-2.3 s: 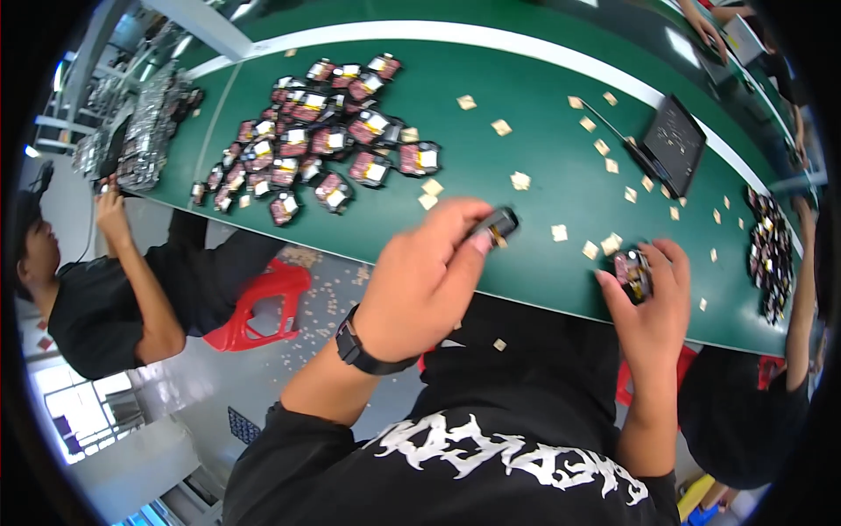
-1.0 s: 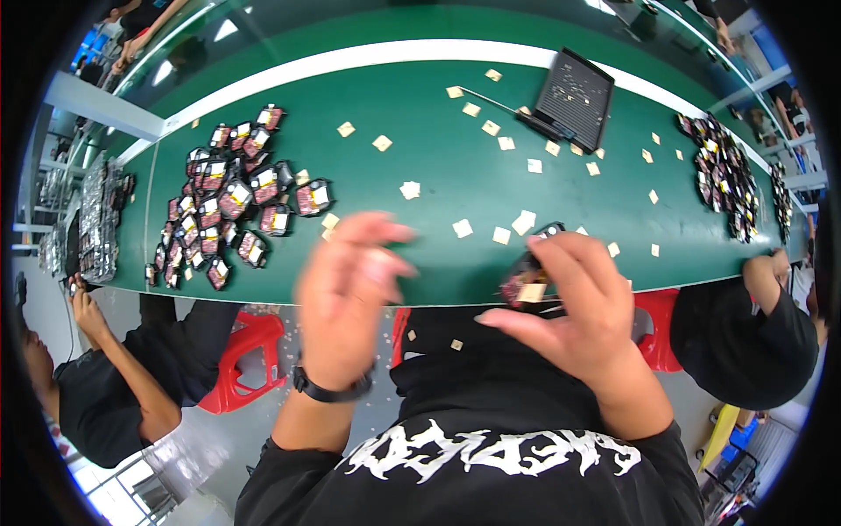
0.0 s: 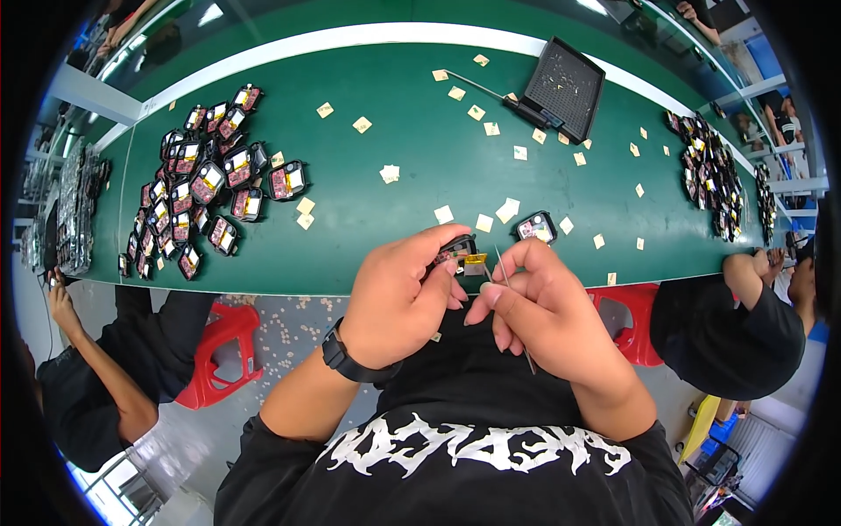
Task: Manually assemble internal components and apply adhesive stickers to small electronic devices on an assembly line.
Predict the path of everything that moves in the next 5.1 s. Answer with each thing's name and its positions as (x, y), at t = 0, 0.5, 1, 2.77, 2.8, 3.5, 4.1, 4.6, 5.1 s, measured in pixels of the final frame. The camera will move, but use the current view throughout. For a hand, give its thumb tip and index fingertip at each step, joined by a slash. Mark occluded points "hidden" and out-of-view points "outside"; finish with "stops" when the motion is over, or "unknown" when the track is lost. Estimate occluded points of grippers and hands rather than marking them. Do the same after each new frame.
small black device with red circuit board: (453, 252) (462, 256) (452, 253) (447, 230) (447, 230) (448, 255) (502, 291) (547, 302) (542, 329)
metal tweezers: (510, 292) (511, 289) hidden hidden hidden hidden hidden (596, 346) (562, 349)
beige square sticker backing: hidden hidden hidden (517, 252) (514, 252) (509, 262) hidden hidden (510, 272)
left hand: (446, 264)/(464, 234) (450, 267)/(470, 239) (445, 262)/(470, 233) (433, 253)/(449, 204) (432, 252)/(449, 203) (445, 279)/(459, 222) (494, 317)/(522, 254) (524, 331)/(569, 264) (502, 346)/(547, 289)
right hand: (493, 290)/(498, 281) (478, 279)/(495, 275) (494, 273)/(503, 256) (471, 247)/(464, 228) (471, 245)/(465, 226) (474, 263)/(470, 248) (577, 280)/(578, 252) (590, 356)/(611, 326) (588, 361)/(596, 340)

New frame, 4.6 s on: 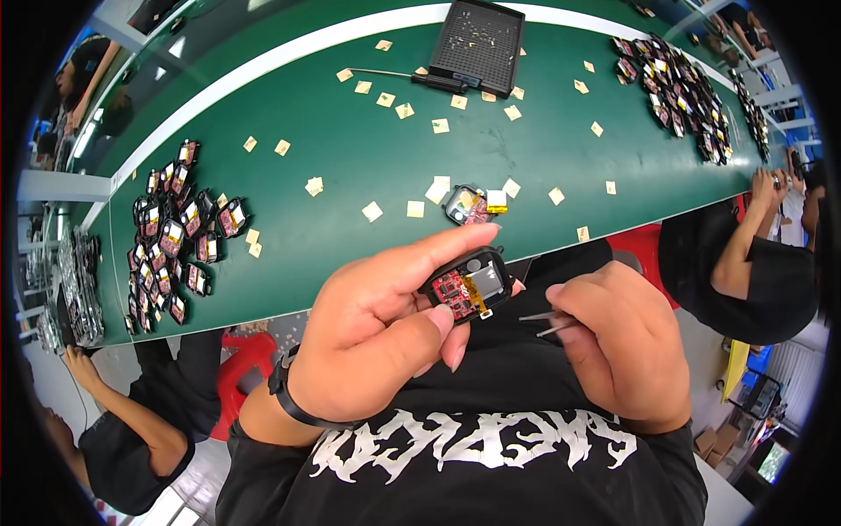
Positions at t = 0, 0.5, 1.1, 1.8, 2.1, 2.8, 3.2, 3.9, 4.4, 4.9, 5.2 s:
small black device with red circuit board: (469, 285) (474, 315) (461, 311) (462, 315) (461, 322) (399, 295) (384, 294) (134, 245) hidden hidden hidden
small black device with red circuit board: (467, 206) (467, 206) (467, 206) (467, 206) (467, 206) (467, 206) (471, 206) (504, 203) (520, 211) (543, 235) (554, 324)
metal tweezers: (552, 322) (505, 333) (485, 335) (482, 342) (479, 345) (571, 257) (503, 219) hidden hidden (566, 264) (562, 367)
left hand: (446, 322)/(493, 236) (428, 341)/(477, 268) (422, 329)/(463, 264) (426, 330)/(466, 276) (431, 334)/(469, 280) (380, 328)/(401, 247) (367, 328)/(388, 265) (134, 241)/(132, 242) (135, 286)/(119, 271) outside (488, 349)/(495, 297)
right hand: (552, 333)/(561, 298) (546, 341)/(539, 319) (527, 344)/(506, 317) (533, 356)/(510, 326) (531, 354)/(507, 330) (554, 275)/(560, 238) (477, 242)/(491, 170) (500, 221)/(513, 180) (511, 230)/(524, 190) (539, 261)/(563, 215) (539, 353)/(572, 305)

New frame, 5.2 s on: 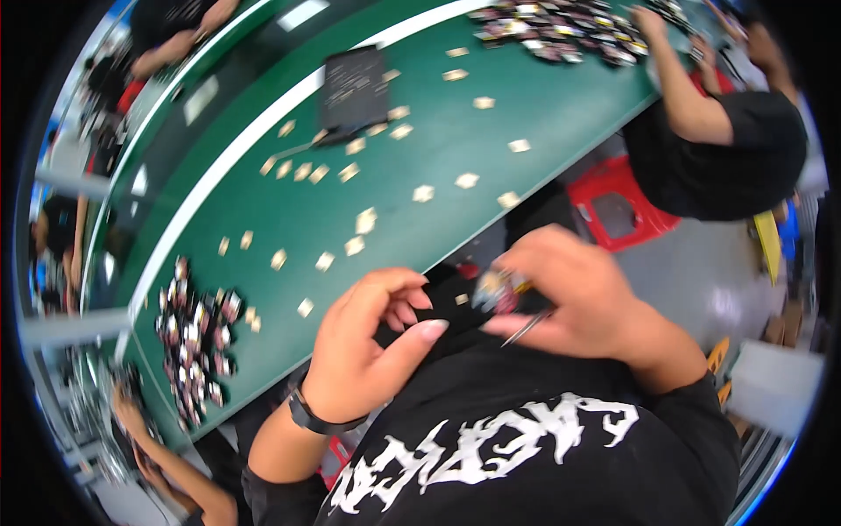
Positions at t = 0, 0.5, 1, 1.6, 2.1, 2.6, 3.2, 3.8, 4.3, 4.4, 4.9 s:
small black device with red circuit board: (495, 291) (503, 242) (431, 207) (440, 202) (427, 192) (408, 184) (410, 191) (413, 187) stops
metal tweezers: (526, 327) (535, 278) (499, 227) (483, 216) (480, 209) hidden hidden (484, 221) (488, 206) (483, 202) (463, 201)
beige square sticker backing: hidden hidden hidden (449, 207) (444, 205) (467, 214) (497, 180) (467, 223) hidden hidden hidden
left hand: (438, 335)/(428, 289) (473, 257)/(478, 229) (434, 199)/(455, 192) (446, 230)/(448, 194) (443, 220)/(451, 195) (421, 216)/(453, 188) (437, 230)/(457, 196) (432, 227)/(453, 186) (430, 221)/(445, 180) stops
right hand: (502, 323)/(504, 267) (536, 293)/(543, 260) (492, 235)/(491, 225) (484, 226)/(485, 213) (477, 223)/(489, 222) (455, 244)/(464, 207) (463, 205)/(463, 187) (484, 228)/(485, 207) (489, 233)/(484, 197) (504, 217)/(483, 179) (501, 227)/(470, 186)

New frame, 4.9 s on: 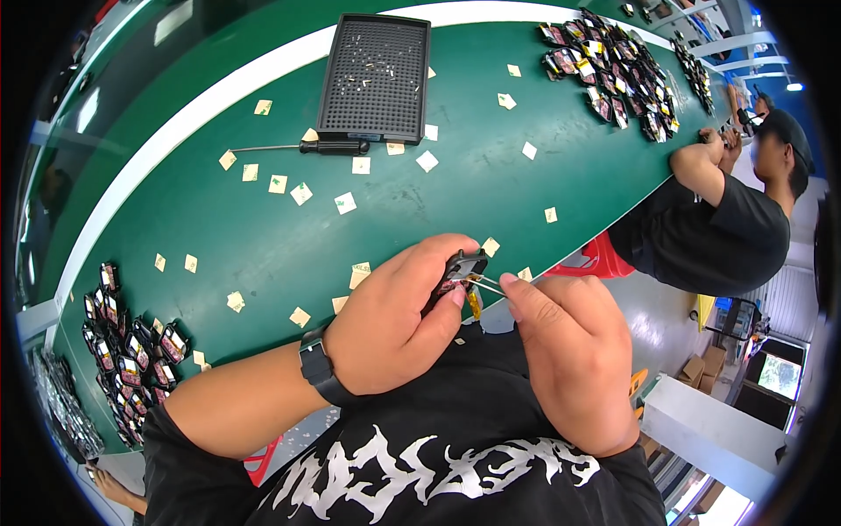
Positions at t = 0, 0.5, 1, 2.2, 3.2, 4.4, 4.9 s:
metal tweezers: (493, 285) (487, 284) (481, 284) (432, 116) (428, 112) (527, 301) (534, 315)
left hand: (450, 294)/(472, 247) (457, 300)/(458, 246) (454, 301)/(454, 245) (461, 300)/(470, 261) (463, 303)/(476, 262) (460, 290)/(466, 249) (454, 291)/(473, 253)
right hand: (524, 322)/(512, 278) (513, 327)/(517, 290) (507, 328)/(507, 299) (457, 130)/(456, 120) (476, 133)/(467, 128) (498, 306)/(517, 263) (485, 301)/(480, 280)

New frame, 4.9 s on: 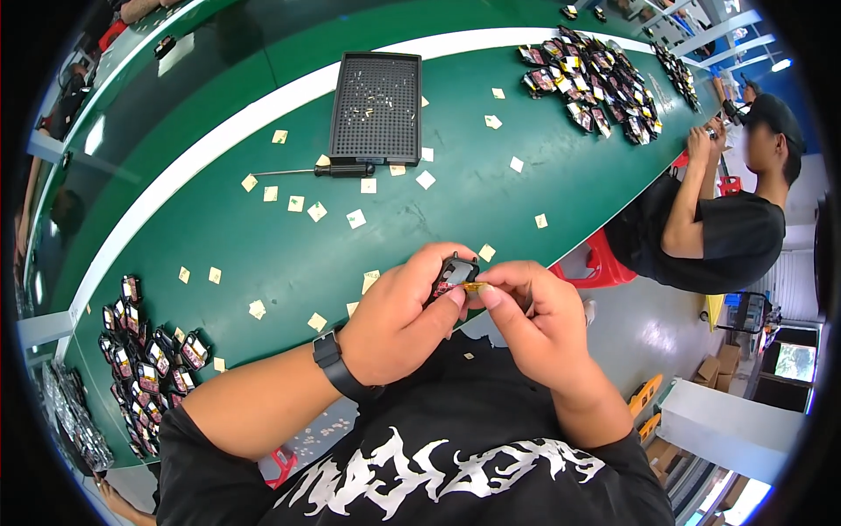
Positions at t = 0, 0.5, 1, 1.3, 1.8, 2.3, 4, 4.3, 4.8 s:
small black device with red circuit board: (455, 277) (457, 275) (465, 280) (464, 282) (458, 297) (447, 287) hidden hidden hidden
metal tweezers: (528, 309) (511, 307) (532, 298) (534, 288) (511, 258) hidden hidden (503, 276) (483, 300)
left hand: (454, 292)/(469, 259) (455, 289)/(466, 266) (458, 301)/(471, 264) (460, 310)/(470, 265) (447, 320)/(475, 269) (455, 301)/(467, 268) (448, 257)/(456, 218) (434, 260)/(447, 216) (430, 261)/(438, 232)
right hand: (483, 300)/(477, 280) (480, 296)/(478, 273) (482, 293)/(480, 279) (478, 290)/(475, 279) (464, 290)/(492, 271) (589, 174)/(604, 165) (499, 286)/(498, 261) (490, 291)/(489, 279) (454, 285)/(470, 285)

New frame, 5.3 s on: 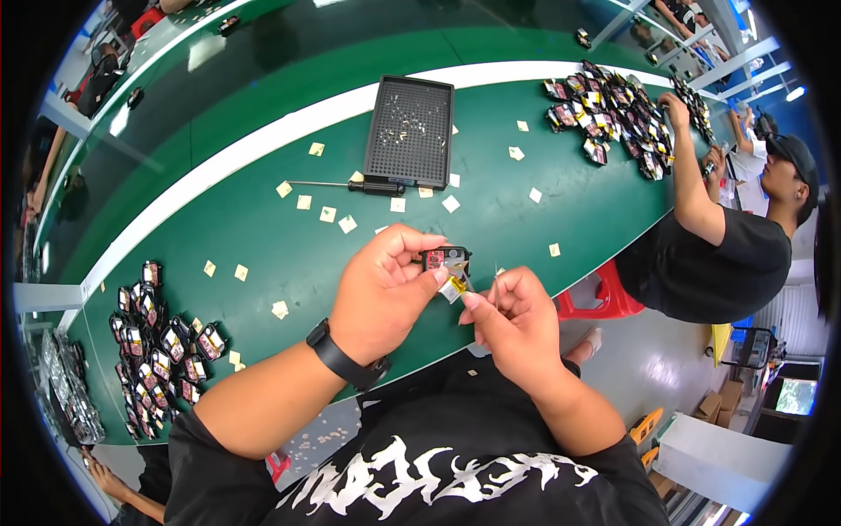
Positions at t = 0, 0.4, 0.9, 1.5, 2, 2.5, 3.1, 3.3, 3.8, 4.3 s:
small black device with red circuit board: (445, 260) (446, 264) (449, 262) (445, 265) (446, 259) (445, 262) (447, 263) (446, 261) (455, 272) (465, 280)
metal tweezers: (498, 287) (481, 304) (509, 285) (506, 287) (503, 275) (501, 273) (498, 268) (499, 256) hidden hidden
beige square sticker backing: (457, 268) (480, 264) (507, 259) (492, 263) (491, 248) (487, 239) (487, 232) (487, 230) hidden hidden
left hand: (442, 272)/(439, 245) (442, 276)/(443, 247) (446, 271)/(441, 252) (442, 273)/(434, 259) (441, 271)/(439, 255) (440, 272)/(443, 254) (443, 277)/(442, 256) (444, 278)/(441, 256) (456, 287)/(464, 269) (452, 291)/(472, 266)
right hand: (468, 298)/(488, 299) (453, 304)/(462, 276) (474, 274)/(479, 282) (466, 278)/(470, 283) (461, 272)/(463, 271) (461, 268)/(466, 271) (462, 269)/(475, 259) (457, 263)/(467, 254) (469, 282)/(469, 258) (494, 269)/(495, 264)

